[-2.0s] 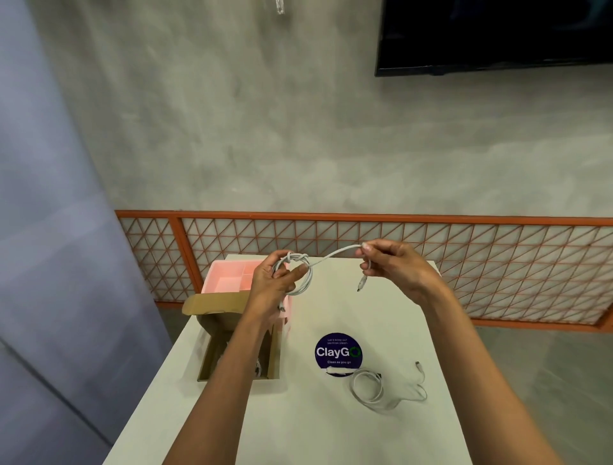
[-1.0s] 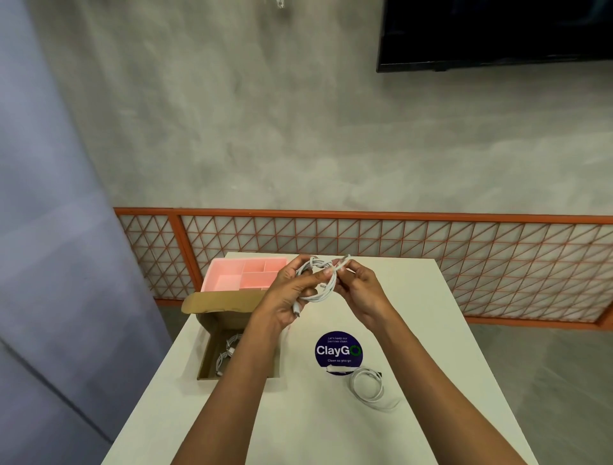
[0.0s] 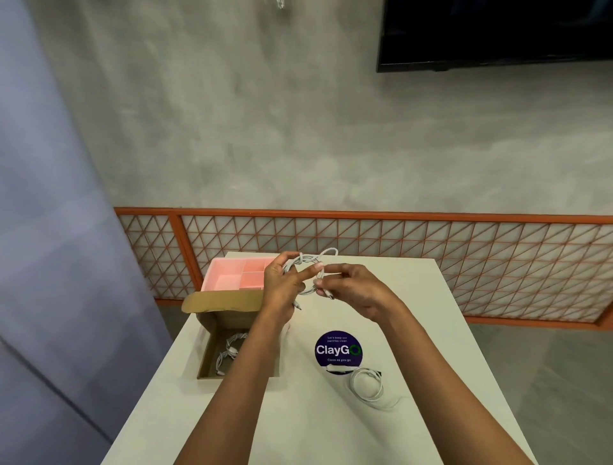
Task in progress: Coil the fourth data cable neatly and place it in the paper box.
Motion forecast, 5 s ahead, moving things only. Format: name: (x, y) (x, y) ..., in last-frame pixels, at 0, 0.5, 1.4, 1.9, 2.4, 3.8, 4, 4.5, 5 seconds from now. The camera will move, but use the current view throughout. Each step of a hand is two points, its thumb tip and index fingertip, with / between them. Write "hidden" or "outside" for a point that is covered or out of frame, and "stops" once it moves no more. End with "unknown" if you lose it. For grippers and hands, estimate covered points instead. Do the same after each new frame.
white data cable: (306, 269) (295, 269) (309, 271) (316, 265) (320, 265) (300, 261) (302, 256) (308, 255) (315, 258)
left hand: (325, 267)/(310, 256) (306, 259)/(292, 252) (294, 259)/(303, 263) (330, 269)/(321, 244) (335, 263)/(325, 246) (315, 257)/(301, 246) (317, 252)/(301, 239) (330, 261)/(309, 239) (334, 258)/(316, 239)
right hand: (314, 285)/(316, 273) (322, 298)/(315, 302) (353, 264)/(354, 277) (368, 250)/(360, 253) (348, 259)/(341, 259) (323, 274)/(310, 278) (333, 267)/(319, 272) (355, 260)/(343, 262) (346, 262)/(341, 262)

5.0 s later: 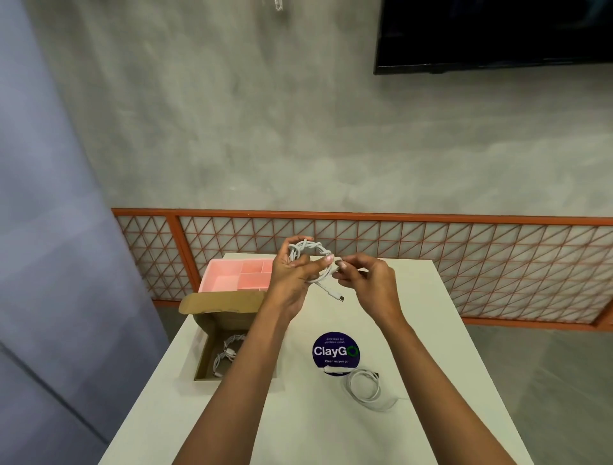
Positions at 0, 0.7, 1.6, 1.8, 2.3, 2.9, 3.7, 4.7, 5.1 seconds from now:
white data cable: (312, 260) (320, 265) (313, 278) (316, 282) (307, 272) (307, 272) (299, 274) (303, 275) (311, 273)
left hand: (331, 260)/(313, 240) (313, 244)/(314, 243) (330, 271)/(317, 260) (320, 261)/(314, 262) (330, 262)/(315, 254) (328, 261)/(312, 255) (322, 266)/(308, 258) (323, 264)/(314, 257) (315, 253)/(320, 253)
right hand: (343, 263)/(338, 263) (338, 266)/(331, 264) (328, 274)/(334, 272) (327, 279)/(331, 274) (317, 273)/(324, 267) (310, 294)/(308, 274) (313, 294)/(313, 294) (331, 299)/(325, 293) (318, 283)/(323, 285)

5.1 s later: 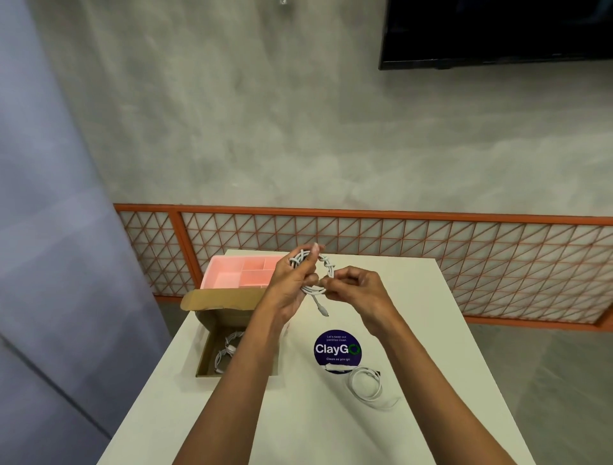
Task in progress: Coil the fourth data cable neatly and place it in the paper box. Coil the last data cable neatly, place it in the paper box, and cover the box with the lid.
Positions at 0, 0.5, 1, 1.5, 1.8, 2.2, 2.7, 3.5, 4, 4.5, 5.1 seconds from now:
white data cable: (314, 270) (327, 264) (327, 260) (324, 269) (318, 268) (318, 264) (322, 271) (307, 301) (263, 353) (248, 341) (250, 342)
left hand: (318, 251)/(324, 250) (317, 265)/(322, 263) (314, 257)/(321, 262) (312, 258)/(320, 266) (306, 260)/(315, 268) (306, 261)/(314, 266) (305, 260)/(317, 265) (296, 289)/(304, 294) (249, 351)/(253, 349) (241, 350)/(238, 337) (243, 335)/(242, 334)
right hand: (321, 281)/(326, 283) (332, 276)/(336, 274) (331, 269)/(339, 273) (325, 284)/(327, 275) (322, 280)/(336, 265) (329, 273)/(339, 262) (333, 276)/(323, 262) (321, 294)/(317, 294) (278, 351)/(275, 352) (268, 340)/(263, 337) (271, 342)/(263, 342)

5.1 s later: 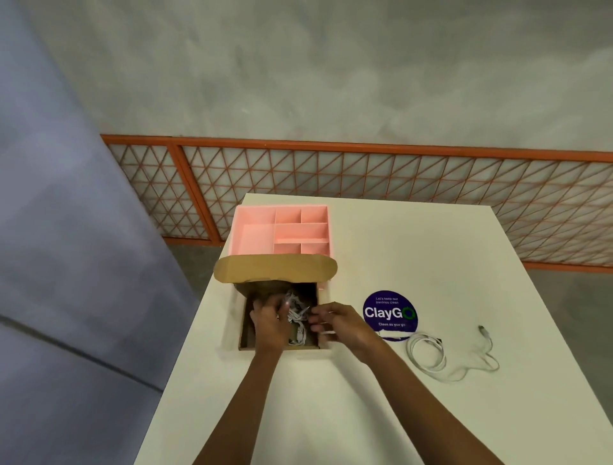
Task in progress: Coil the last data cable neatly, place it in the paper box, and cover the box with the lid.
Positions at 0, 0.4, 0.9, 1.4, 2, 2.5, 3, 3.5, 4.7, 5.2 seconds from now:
white USB cable: (439, 357) (439, 357) (445, 361) (447, 318) (460, 331) (463, 312) (524, 320) (486, 314) (486, 290) (477, 288)
left hand: (287, 302)/(284, 300) (359, 314)/(360, 319) (414, 349)/(412, 352) (412, 314)/(410, 313) (431, 279)/(416, 264) (420, 260)/(415, 272) (440, 248)/(441, 273) (425, 221)/(443, 205) (443, 254)/(469, 293) (469, 248)/(464, 276)
right hand: (324, 314)/(313, 313) (414, 330)/(407, 330) (439, 353)/(444, 345) (456, 301)/(461, 304) (478, 294)/(464, 277) (451, 290)/(437, 288) (472, 276)/(471, 276) (448, 293)/(437, 304) (470, 204)/(484, 227) (451, 225)/(454, 267)

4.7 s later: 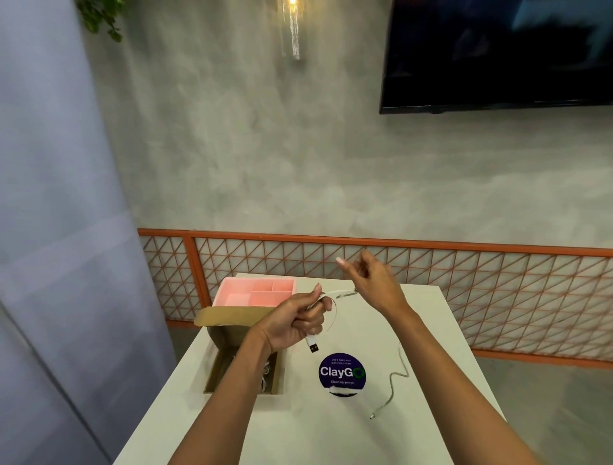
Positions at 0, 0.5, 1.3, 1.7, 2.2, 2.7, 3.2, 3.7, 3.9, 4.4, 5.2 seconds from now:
white USB cable: (333, 300) (331, 300) (317, 293) (316, 286) (310, 292) (312, 305) (322, 296) (322, 298) (314, 288) (308, 293) (310, 301)
left hand: (322, 286)/(334, 307) (318, 274)/(321, 292) (307, 268)/(323, 285) (306, 266)/(308, 280) (304, 260)/(312, 253) (313, 275)/(328, 282) (319, 284)/(346, 294) (321, 280)/(319, 299) (308, 275)/(336, 275) (304, 263)/(319, 258) (317, 275)/(327, 280)
right hand: (338, 258)/(355, 274) (343, 276)/(350, 306) (323, 267)/(328, 295) (340, 266)/(337, 273) (328, 300)/(327, 314) (317, 297)/(327, 317) (327, 257)/(338, 279) (330, 253)/(335, 277) (337, 264)/(334, 278) (323, 302)/(327, 323) (327, 332)/(328, 334)

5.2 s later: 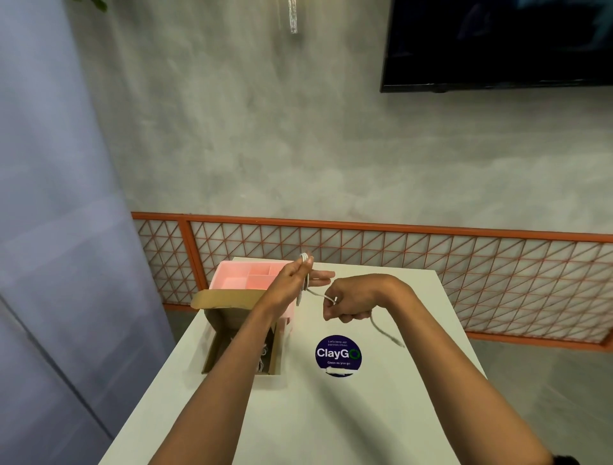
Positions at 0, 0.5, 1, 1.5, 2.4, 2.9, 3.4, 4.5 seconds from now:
white USB cable: (307, 284) (320, 286) (320, 281) (316, 276) (321, 277) (307, 268) (322, 281) (317, 281)
left hand: (314, 257)/(325, 263) (325, 272)/(343, 282) (318, 263)/(310, 283) (306, 256)/(311, 273) (312, 255)/(312, 275) (296, 246)/(304, 265) (318, 259)/(314, 281) (310, 258)/(313, 282)
right hand: (325, 314)/(325, 316) (326, 250)/(346, 266) (328, 253)/(333, 282) (314, 265)/(318, 279) (327, 252)/(321, 277) (333, 290)/(331, 294) (342, 260)/(337, 262) (323, 290)/(319, 276)

